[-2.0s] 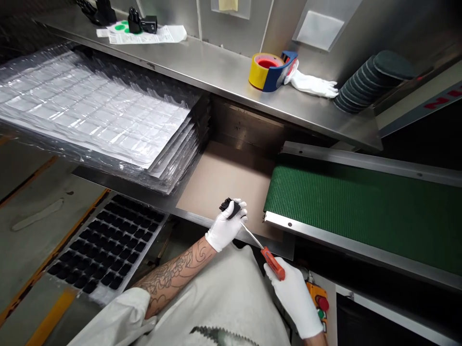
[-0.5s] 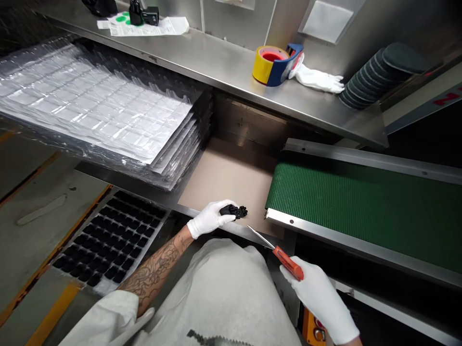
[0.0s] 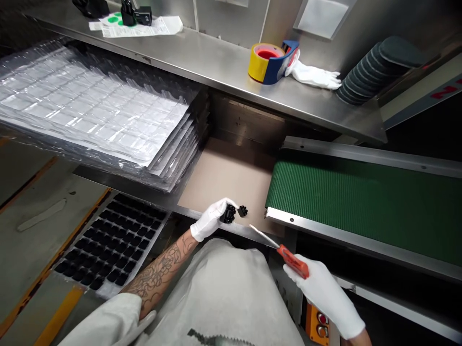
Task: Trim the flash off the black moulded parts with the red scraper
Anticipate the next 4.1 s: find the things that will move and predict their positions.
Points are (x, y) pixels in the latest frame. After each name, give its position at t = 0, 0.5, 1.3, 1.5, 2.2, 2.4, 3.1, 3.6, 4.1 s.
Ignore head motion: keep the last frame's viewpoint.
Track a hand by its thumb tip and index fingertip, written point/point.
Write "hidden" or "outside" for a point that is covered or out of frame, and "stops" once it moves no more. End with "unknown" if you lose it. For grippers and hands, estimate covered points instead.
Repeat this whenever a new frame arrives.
red-handled tool with metal shaft: (291, 260) (285, 263) (278, 255) (275, 254) (273, 255) (272, 259) (265, 240) (281, 247) (280, 241)
black moulded part: (228, 214) (234, 215) (224, 210) (224, 212) (220, 207) (220, 207) (223, 212) (230, 221) (232, 224)
left hand: (227, 202)/(237, 209) (236, 204)/(245, 212) (227, 201)/(227, 207) (229, 202)/(226, 208) (221, 202)/(225, 201) (221, 198)/(224, 198) (220, 213)/(225, 211) (222, 220)/(235, 222) (233, 222)/(236, 226)
right hand: (286, 266)/(288, 274) (282, 265)/(282, 270) (276, 264)/(279, 272) (273, 264)/(276, 272) (273, 264)/(275, 270) (270, 267)/(271, 274) (268, 248)/(274, 256) (280, 253)/(288, 263) (279, 250)/(288, 260)

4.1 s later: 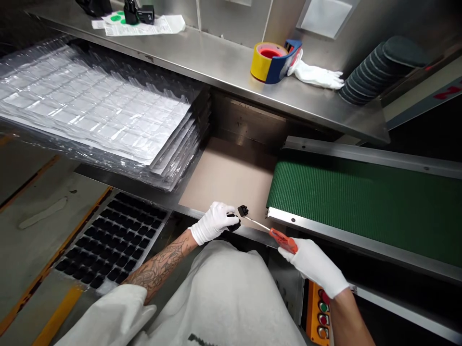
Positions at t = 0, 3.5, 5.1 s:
red-handled tool with metal shaft: (282, 240) (276, 255) hidden
black moulded part: (233, 223) (248, 221) (261, 257)
left hand: (234, 221)/(237, 226) (256, 239)/(258, 218) (259, 255)/(276, 249)
right hand: (280, 249)/(290, 260) (274, 261)/(271, 260) (290, 280)/(273, 245)

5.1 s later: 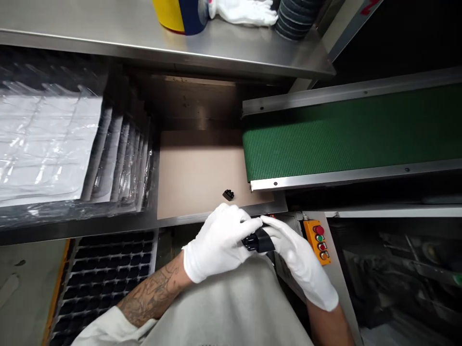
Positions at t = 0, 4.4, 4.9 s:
left hand: (256, 242)/(269, 229) (226, 204)/(223, 189) unknown
right hand: (292, 251)/(266, 222) (274, 222)/(275, 218) (275, 208)/(273, 216)

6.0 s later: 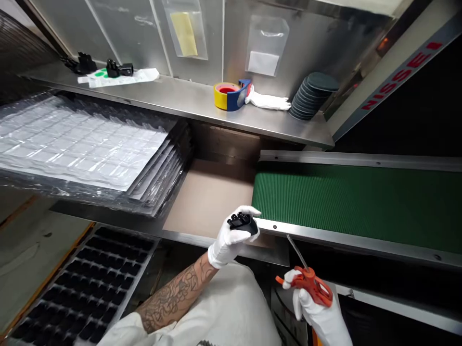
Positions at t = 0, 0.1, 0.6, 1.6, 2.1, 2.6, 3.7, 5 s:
red-handled tool with metal shaft: (312, 285) (309, 288) (278, 268) (252, 253) (260, 252) (263, 261) (253, 264) (252, 268)
black moulded part: (243, 223) (232, 221) (222, 215) (204, 224) (203, 218) (207, 220) (198, 225) (205, 229)
left hand: (253, 237)/(254, 219) (246, 230)/(248, 218) (228, 218)/(229, 211) (200, 220)/(209, 219) (215, 225)/(213, 220) (221, 227)/(216, 221) (196, 222)/(203, 219) (203, 232)/(211, 228)
right hand: (298, 291)/(288, 285) (290, 291)/(285, 285) (268, 269)/(278, 278) (254, 258)/(265, 266) (257, 261)/(265, 270) (267, 264)/(266, 265) (267, 277)/(255, 271) (266, 281)/(259, 283)

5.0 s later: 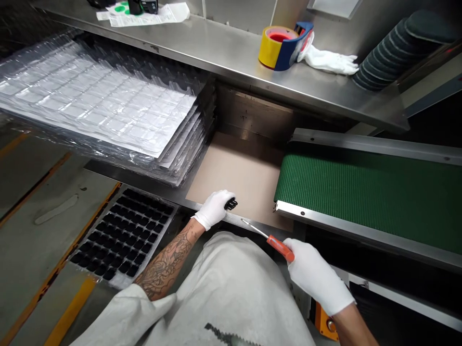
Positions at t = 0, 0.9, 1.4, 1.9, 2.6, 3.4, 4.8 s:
red-handled tool with metal shaft: (279, 247) (262, 250) (273, 245) (276, 245) (274, 242) (289, 245) hidden
black moulded part: (230, 204) (223, 199) (218, 200) (222, 201) (226, 206) (221, 210) (231, 223)
left hand: (228, 206)/(237, 204) (223, 194)/(231, 192) (218, 195)/(228, 193) (225, 200)/(231, 198) (227, 209)/(227, 206) (220, 216)/(227, 208) (238, 243)/(243, 219)
right hand: (294, 261)/(286, 261) (275, 260)/(267, 259) (276, 252)/(275, 257) (278, 253)/(277, 258) (287, 254)/(282, 256) (292, 260)/(286, 261) unknown

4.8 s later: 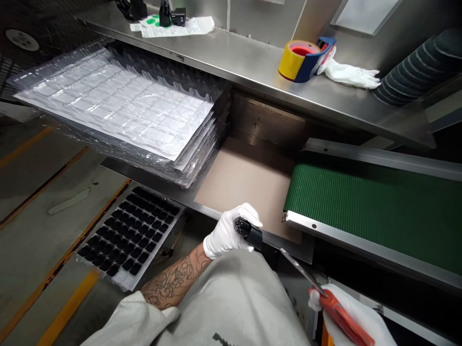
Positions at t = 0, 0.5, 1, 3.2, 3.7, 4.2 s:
red-handled tool with metal shaft: hidden (302, 276) (293, 267) hidden hidden hidden
black moulded part: (248, 232) (265, 239) (252, 216) (295, 318) (294, 264) (282, 237)
left hand: (257, 254)/(260, 228) (283, 257)/(271, 239) (266, 226)/(252, 231) (309, 310)/(321, 318) (309, 291)/(310, 262) (291, 241)/(289, 225)

